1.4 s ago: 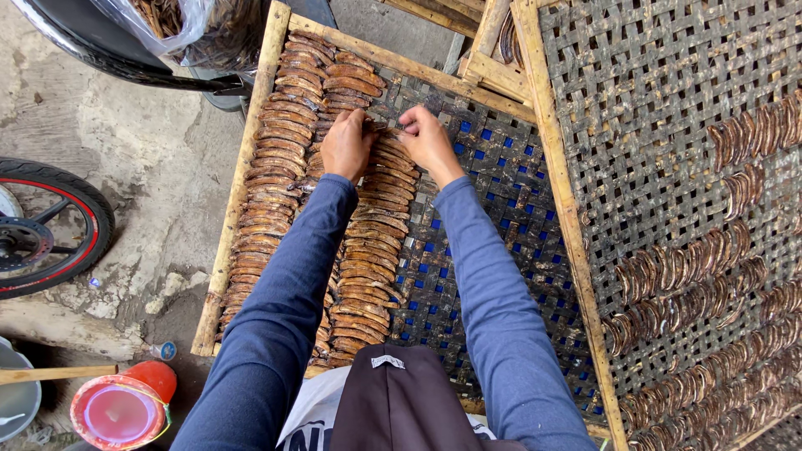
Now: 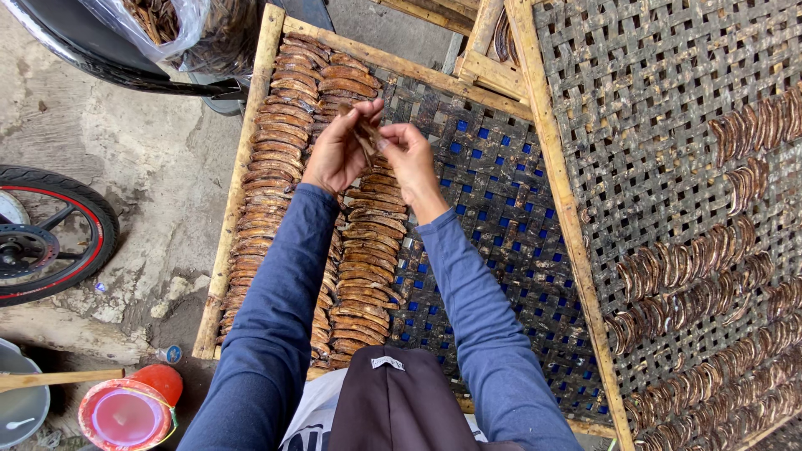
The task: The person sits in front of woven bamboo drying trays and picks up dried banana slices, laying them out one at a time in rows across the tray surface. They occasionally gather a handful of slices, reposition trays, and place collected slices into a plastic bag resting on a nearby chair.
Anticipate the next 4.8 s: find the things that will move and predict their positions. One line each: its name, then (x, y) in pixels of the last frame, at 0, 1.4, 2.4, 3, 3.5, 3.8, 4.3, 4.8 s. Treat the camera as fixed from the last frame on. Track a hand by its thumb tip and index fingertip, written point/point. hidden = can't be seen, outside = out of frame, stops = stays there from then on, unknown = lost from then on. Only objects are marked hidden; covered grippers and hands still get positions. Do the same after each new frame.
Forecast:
curved dried banana slice: (365, 138) (370, 118) (392, 119) (386, 117) (385, 107) (391, 130) stops
left hand: (352, 111)/(366, 107) (354, 101)/(379, 90) (362, 96)/(357, 101) (378, 107)/(379, 101) (370, 100)/(365, 92) (263, 88)/(264, 86) (170, 22)/(155, 7) (195, 210)/(184, 201)
right hand: (380, 141)/(382, 131) (368, 137)/(368, 134) (423, 122)/(420, 117) (395, 115)/(396, 108) (400, 115)/(398, 106) (427, 186)/(426, 176) (483, 303)/(484, 296) (555, 300)/(563, 297)

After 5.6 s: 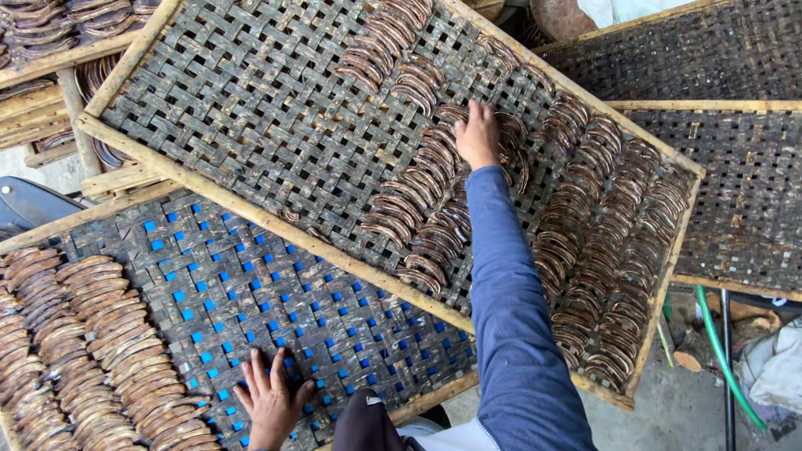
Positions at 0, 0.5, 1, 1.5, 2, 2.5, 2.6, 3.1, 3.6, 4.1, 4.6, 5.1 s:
small bunch of dried banana slices: (451, 115) (452, 115) (442, 128) (466, 125) (360, 229) (327, 302) (324, 315) (302, 344) (301, 339) (296, 341) (288, 342) (291, 337)
large handful of dried banana slices: (416, 185) (416, 185) (416, 185) (416, 185) (416, 185) (416, 185) (404, 186) (404, 181) (399, 193) (391, 193) (384, 194) (377, 205)
left hand: (313, 382)/(279, 350) (306, 384)/(274, 352) (308, 383)/(275, 349) (312, 375)/(279, 341) (350, 267)/(345, 244) (323, 298)/(335, 295) (318, 307)/(330, 303) (295, 338)/(303, 329) (294, 333)/(302, 324) (290, 337)/(298, 328) (281, 338)/(289, 328) (285, 333)/(292, 324)
right hand: (454, 113)/(470, 88) (459, 119)/(458, 104) (448, 139)/(447, 125) (460, 134)/(461, 128) (369, 246)/(368, 241) (419, 131)/(444, 103) (412, 136)/(437, 112) (417, 146)/(439, 132) (414, 155)/(424, 147) (396, 171)/(417, 158) (394, 171)/(416, 154) (379, 202)/(394, 190)

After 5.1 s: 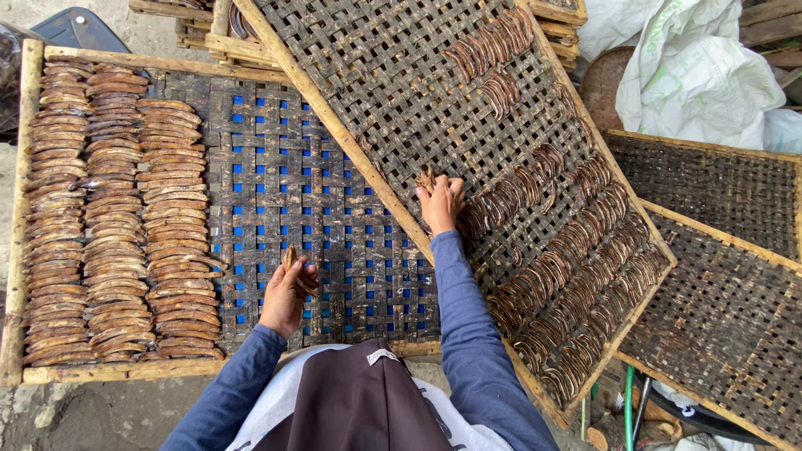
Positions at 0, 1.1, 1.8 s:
small bunch of dried banana slices: (298, 271) (241, 259) (206, 246)
large handful of dried banana slices: (432, 184) (243, 246) (174, 232)
left hand: (295, 265)/(303, 260) (232, 233)/(267, 222) (210, 239)/(224, 230)
right hand: (418, 189)/(435, 184) (274, 277)/(256, 235) (236, 219)/(230, 217)

